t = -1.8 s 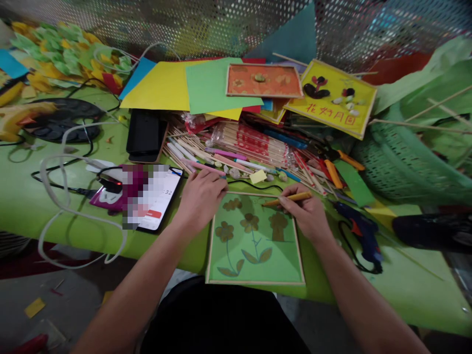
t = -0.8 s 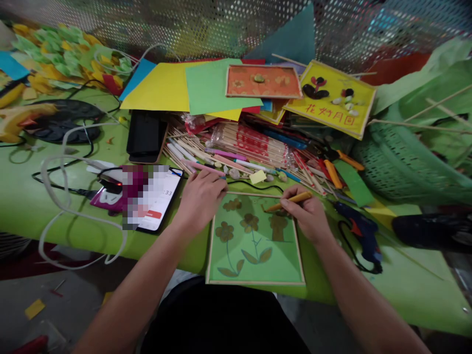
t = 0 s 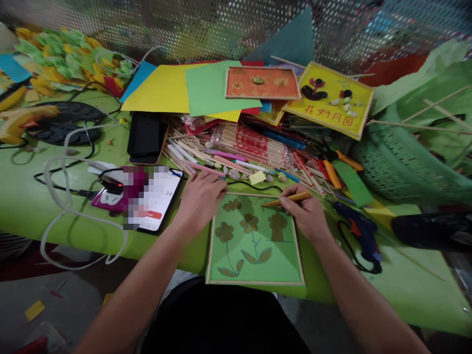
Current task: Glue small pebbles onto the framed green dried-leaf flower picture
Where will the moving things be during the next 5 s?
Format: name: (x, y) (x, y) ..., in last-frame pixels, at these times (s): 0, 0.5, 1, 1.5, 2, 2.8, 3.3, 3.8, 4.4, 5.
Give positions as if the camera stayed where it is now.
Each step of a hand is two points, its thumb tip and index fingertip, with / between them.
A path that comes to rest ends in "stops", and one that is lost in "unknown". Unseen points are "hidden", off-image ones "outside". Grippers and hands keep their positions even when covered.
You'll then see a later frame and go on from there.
yellow-brown marker pen: (288, 200) (289, 201) (312, 189) (307, 183) (301, 183) (313, 185) (332, 172) (337, 175) (355, 170) (352, 175)
left hand: (223, 190)/(225, 193) (222, 190)/(225, 194) (221, 187)/(224, 190) (220, 188)/(224, 190) (221, 187)/(225, 187) (219, 175)/(219, 175) (251, 171)/(255, 167) (252, 173)/(258, 170) (269, 176)/(275, 173) (257, 153)/(255, 158)
right hand: (281, 198)/(283, 200) (282, 199)/(284, 201) (300, 186)/(297, 179) (298, 186)/(294, 169) (293, 187)/(290, 174) (305, 188)/(299, 176) (341, 180)/(332, 175) (347, 183)/(338, 176) (368, 177)/(357, 173) (362, 185)/(356, 184)

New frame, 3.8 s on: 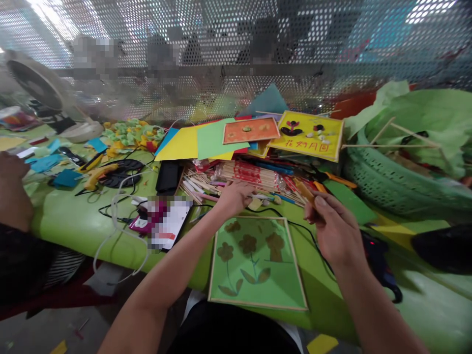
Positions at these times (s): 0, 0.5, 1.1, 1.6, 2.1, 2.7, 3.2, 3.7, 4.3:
yellow-brown marker pen: (308, 194) (323, 188) (321, 193) (318, 196) (317, 198) (284, 208) (277, 207) (280, 211) (276, 213)
small dark marker cap: hidden hidden hidden hidden hidden (245, 188) (256, 195) (263, 200) (261, 205)
teal pen: hidden (209, 210) (205, 214) (200, 217) stops
left hand: (249, 198)/(255, 195) (262, 199)/(268, 197) (246, 182)/(247, 185) (208, 192)/(211, 194) (212, 197)/(215, 196) (243, 184)/(243, 182) (254, 193)/(253, 189) (262, 199)/(258, 195) (261, 203)/(257, 200)
right hand: (316, 200)/(310, 195) (333, 194)/(326, 191) (329, 201)/(328, 200) (325, 207)/(323, 205) (324, 203)/(321, 199) (292, 211)/(283, 208) (286, 211)/(276, 206) (285, 215)/(277, 207) (281, 216)/(274, 212)

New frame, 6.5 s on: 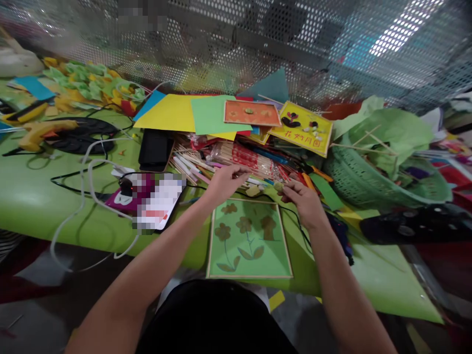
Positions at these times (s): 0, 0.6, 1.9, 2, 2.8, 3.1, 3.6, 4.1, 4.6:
small pale green pebble: (278, 185) (268, 191) (272, 189) (272, 189) (275, 193) (277, 194) (278, 190) (277, 189) (281, 192)
left hand: (250, 176)/(251, 174) (269, 196)/(268, 191) (268, 196)/(275, 191) (266, 198)/(275, 191) (273, 197)/(271, 198) (272, 199)/(272, 197) (281, 199)/(274, 195) (270, 196)/(272, 193) (271, 195)/(273, 194)
right hand: (282, 186)/(279, 189) (270, 200)/(271, 192) (276, 196)/(276, 189) (276, 195)/(275, 189) (279, 197)/(277, 197) (280, 198)/(279, 199) (284, 194)/(284, 195) (282, 193)/(280, 191) (281, 195)/(282, 197)

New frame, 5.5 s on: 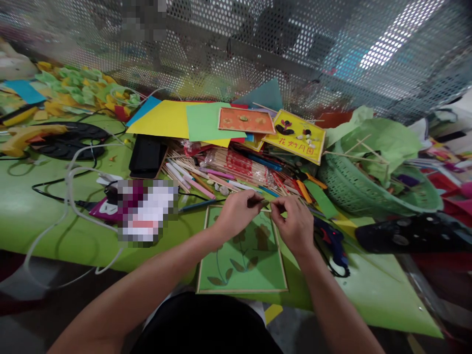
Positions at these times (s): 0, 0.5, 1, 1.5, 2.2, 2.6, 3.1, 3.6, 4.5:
small pale green pebble: (267, 204) (269, 202) (270, 204) (271, 203) (262, 194) (266, 196) (267, 198) stops
left hand: (262, 205)/(264, 203) (266, 203)/(266, 203) (269, 205)/(266, 204) (270, 202)/(266, 202) (267, 196)/(264, 194) (268, 198)/(265, 195) (270, 202)/(267, 199) (271, 205)/(265, 198) (265, 200)/(270, 200)
right hand: (273, 205)/(273, 206) (276, 204)/(275, 200) (277, 204)/(275, 206) (276, 204)/(275, 206) (266, 205)/(266, 193) (267, 203)/(269, 194) (273, 202)/(273, 199) (284, 198)/(283, 192) (270, 203)/(275, 203)

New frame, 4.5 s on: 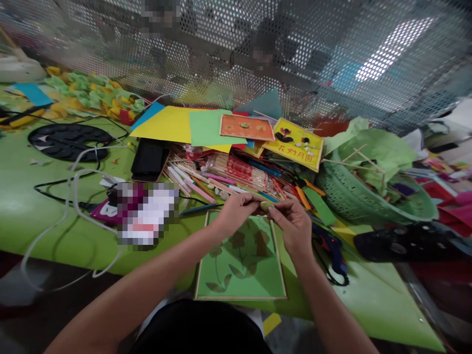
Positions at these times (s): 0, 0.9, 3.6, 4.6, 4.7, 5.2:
small pale green pebble: (266, 206) (268, 206) (247, 191) (258, 194) stops
left hand: (265, 205)/(270, 205) (271, 207)/(266, 209) (249, 188)/(249, 191) (260, 197)/(258, 196) (259, 197)/(259, 192) (261, 201)/(261, 197)
right hand: (269, 208)/(275, 209) (271, 210)/(271, 205) (252, 189)/(254, 187) (261, 197)/(259, 206) (260, 197)/(257, 204) (261, 199)/(264, 209)

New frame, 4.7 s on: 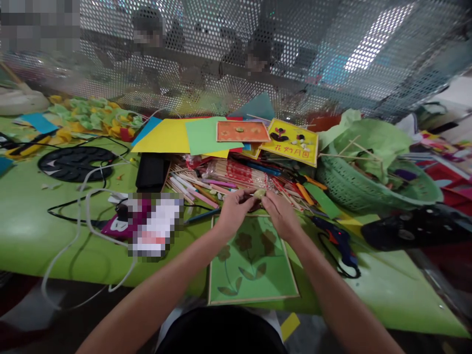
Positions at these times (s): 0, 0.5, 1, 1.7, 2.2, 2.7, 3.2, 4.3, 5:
right hand: (262, 198)/(260, 205) (263, 199)/(267, 209) (264, 199)/(268, 209) (261, 199)/(266, 207) (271, 194)/(268, 197) (259, 198)/(262, 205) (267, 195)/(264, 202) (262, 201)/(261, 187) (260, 203)/(258, 194)

